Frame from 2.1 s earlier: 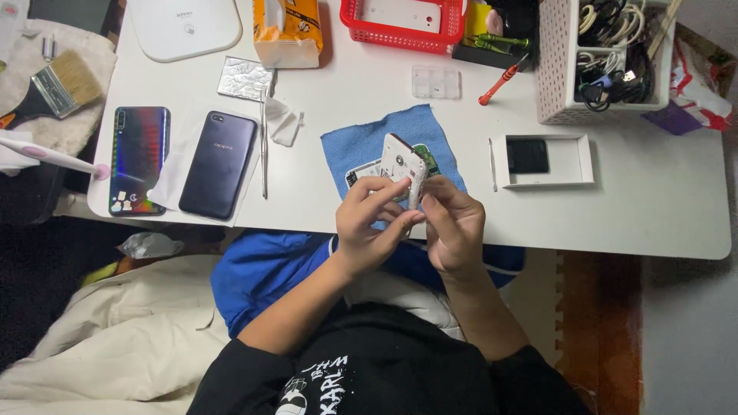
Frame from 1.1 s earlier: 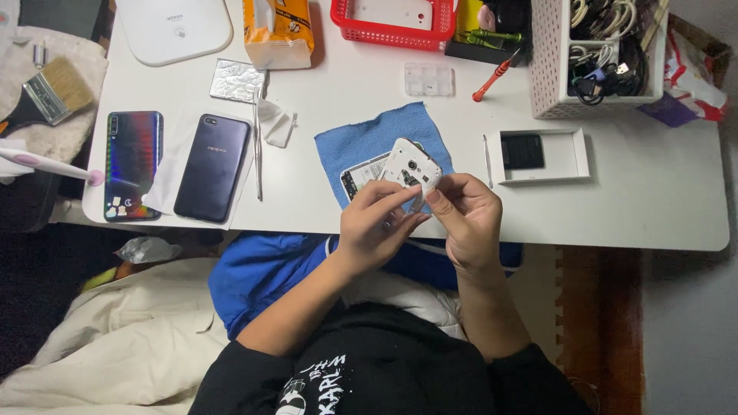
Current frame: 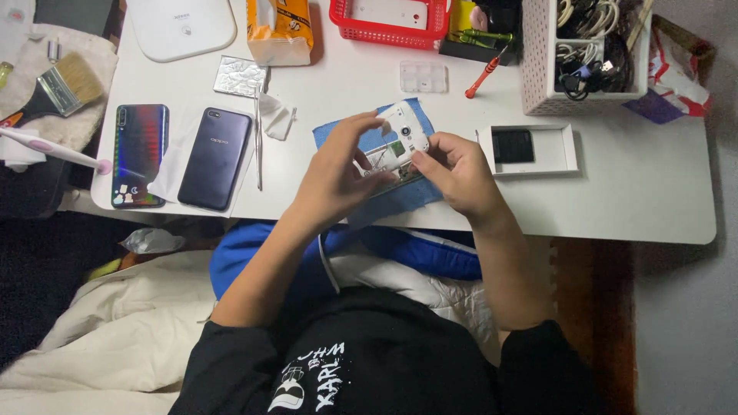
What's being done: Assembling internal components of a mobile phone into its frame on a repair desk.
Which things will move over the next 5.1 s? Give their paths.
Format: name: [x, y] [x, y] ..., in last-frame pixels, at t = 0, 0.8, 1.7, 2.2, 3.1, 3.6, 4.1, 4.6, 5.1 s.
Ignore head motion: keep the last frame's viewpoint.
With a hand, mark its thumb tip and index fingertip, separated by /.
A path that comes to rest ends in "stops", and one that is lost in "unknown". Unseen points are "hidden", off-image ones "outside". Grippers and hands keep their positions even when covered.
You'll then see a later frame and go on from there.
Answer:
white plastic phone midframe: [383, 148] [385, 168] [377, 168] [375, 166] [379, 166] [378, 164] [380, 143] [381, 141] [389, 137]
white smartphone body with screen: [387, 169] [385, 172] [377, 171] [374, 168] [378, 167] [378, 166] [380, 147] [381, 145] [389, 143]
left hand: [390, 177]/[378, 123] [373, 205]/[358, 152] [369, 201]/[360, 151] [373, 191]/[358, 151] [376, 192]/[362, 154] [378, 189]/[373, 158] [352, 153]/[358, 139] [352, 144]/[363, 140] [356, 142]/[358, 130]
right hand: [408, 153]/[410, 164] [429, 166]/[426, 175] [416, 167]/[413, 180] [414, 168]/[415, 186] [418, 168]/[422, 148] [404, 171]/[410, 157] [406, 133]/[405, 133] [405, 135]/[401, 138] [423, 138]/[431, 129]

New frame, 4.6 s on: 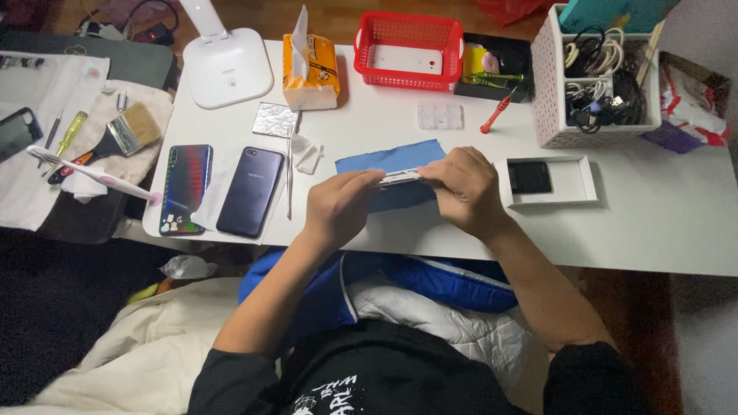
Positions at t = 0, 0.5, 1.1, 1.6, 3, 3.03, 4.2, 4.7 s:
white plastic phone midframe: [401, 176] [408, 173] [407, 164] [412, 159] hidden hidden hidden [395, 190]
white smartphone body with screen: [401, 180] [408, 179] [407, 177] [412, 174] [418, 191] [418, 190] [431, 199] [395, 190]
left hand: [374, 179]/[384, 176] [379, 178]/[380, 168] [374, 185]/[374, 179] [384, 186]/[380, 177] [384, 193]/[381, 181] [385, 194]/[383, 181] [391, 208]/[388, 209] [354, 198]/[371, 188]
right hand: [423, 171]/[420, 174] [439, 174]/[447, 165] [440, 174]/[448, 172] [435, 176]/[438, 168] [402, 203]/[407, 200] [404, 201]/[410, 205] [399, 204]/[405, 224] [509, 167]/[552, 161]

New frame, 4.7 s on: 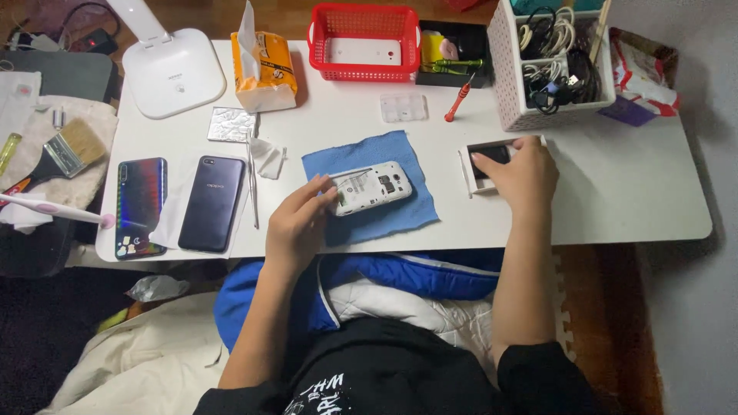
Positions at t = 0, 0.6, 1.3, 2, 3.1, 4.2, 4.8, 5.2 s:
black phone battery: [490, 159] [498, 151] [351, 192] [353, 192] [353, 205] [351, 197] [348, 190] [350, 188]
left hand: [322, 201]/[337, 189] [343, 221]/[332, 177] [345, 216]/[340, 192] [347, 209]/[346, 192] [345, 217]/[346, 218] [351, 210]/[347, 187] [341, 209]/[347, 186] [350, 204]/[347, 188]
right hand: [476, 154]/[517, 145] [519, 130]/[539, 132] [358, 188]/[370, 175] [363, 205]/[360, 187] [379, 204]/[367, 209] [366, 198]/[363, 199] [367, 201]/[361, 194] [368, 208]/[362, 196]

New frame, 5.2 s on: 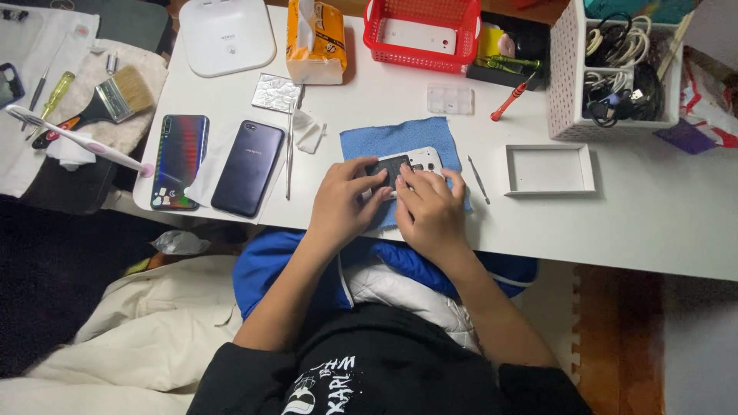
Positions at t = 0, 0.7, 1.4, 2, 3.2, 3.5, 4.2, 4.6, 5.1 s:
left hand: [384, 190]/[384, 173] [390, 187]/[381, 162] [388, 187]/[375, 159] [391, 189]/[374, 160] [378, 187]/[388, 165] [387, 187]/[388, 168] [389, 190]/[398, 173] [393, 191]/[392, 159] [403, 187]/[389, 155]
right hand: [401, 196]/[396, 184] [415, 197]/[406, 185] [416, 197]/[408, 190] [413, 200]/[410, 181] [417, 196]/[415, 176] [417, 197]/[415, 176] [415, 198]/[410, 182] [424, 195]/[412, 180] [427, 194]/[416, 185]

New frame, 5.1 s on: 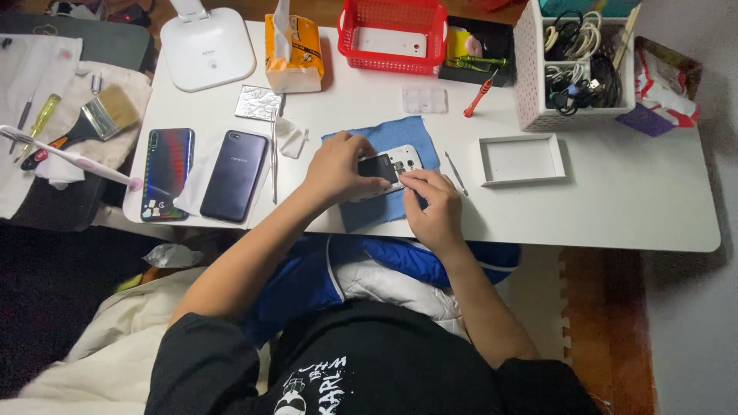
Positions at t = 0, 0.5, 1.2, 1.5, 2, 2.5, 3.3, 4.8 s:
black phone battery: [374, 172] [374, 175] [375, 171] [376, 169] [377, 166] [367, 154] [371, 168] [344, 133]
left hand: [385, 183]/[370, 153] [398, 151]/[383, 125] [370, 185]/[361, 163] [372, 183]/[364, 168] [367, 177]/[365, 164] [355, 147]/[363, 136] [358, 157]/[366, 149] [345, 142]/[334, 116]
right hand: [408, 187]/[398, 179] [406, 187]/[398, 181] [430, 183]/[425, 167] [430, 183]/[425, 167] [428, 183]/[421, 172] [427, 183]/[420, 173] stops

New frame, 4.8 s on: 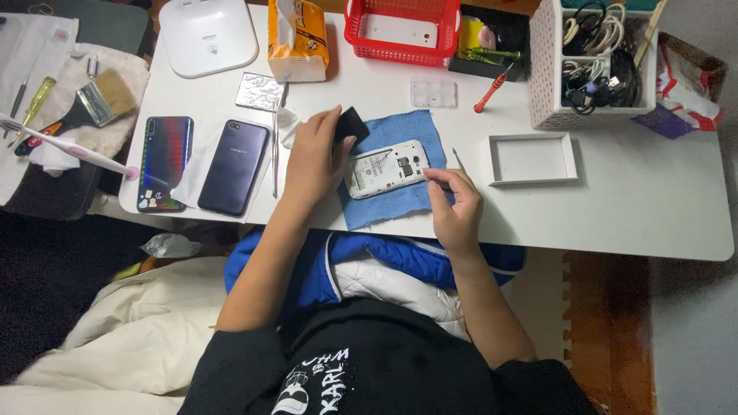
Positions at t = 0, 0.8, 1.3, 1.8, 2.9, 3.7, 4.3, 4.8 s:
white plastic phone midframe: [386, 169] [386, 169] [386, 169] [388, 167] [391, 165] [401, 183] [395, 197] [399, 198]
white smartphone body with screen: [386, 169] [386, 169] [386, 169] [388, 167] [391, 165] [401, 183] [395, 197] [399, 198]
left hand: [350, 136]/[340, 108] [374, 190]/[362, 185] [372, 191]/[362, 183] [389, 188]/[381, 182] [399, 186]/[403, 135] [394, 159]/[402, 149] [399, 189]/[404, 159] [399, 188]/[402, 157]
right hand: [432, 183]/[423, 173] [431, 182]/[422, 174] [430, 182]/[421, 174] [434, 180]/[423, 172] [420, 197]/[415, 192] [419, 196]/[448, 146] [402, 216]/[434, 151] [404, 216]/[436, 150]

